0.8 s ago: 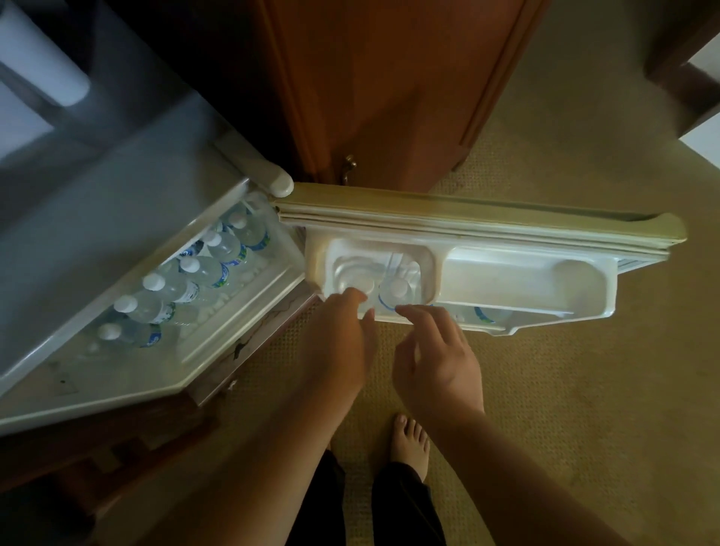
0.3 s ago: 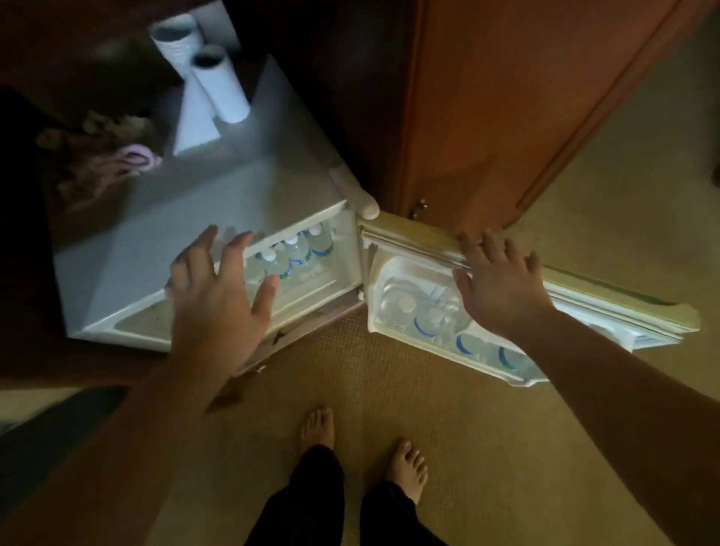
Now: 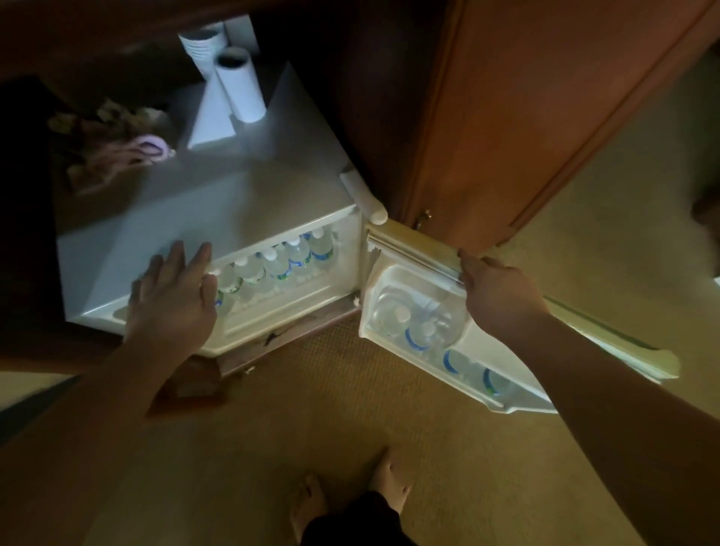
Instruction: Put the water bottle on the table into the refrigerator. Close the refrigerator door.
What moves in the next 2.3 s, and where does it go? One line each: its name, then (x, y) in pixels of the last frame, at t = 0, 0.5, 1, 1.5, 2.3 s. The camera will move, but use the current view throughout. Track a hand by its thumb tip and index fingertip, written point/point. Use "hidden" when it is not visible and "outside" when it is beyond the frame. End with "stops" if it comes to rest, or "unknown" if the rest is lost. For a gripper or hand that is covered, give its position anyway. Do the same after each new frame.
mini refrigerator door: (506, 324) (441, 387) (296, 385) (243, 333) (236, 294)
left hand: (211, 276)/(204, 248) (205, 297)/(190, 257) (137, 320)/(118, 289) (120, 311)/(131, 284) (141, 307)/(101, 283)
right hand: (470, 276)/(461, 247) (407, 317)/(421, 311) (294, 352)/(313, 296) (222, 338)/(234, 278) (197, 299)/(221, 243)

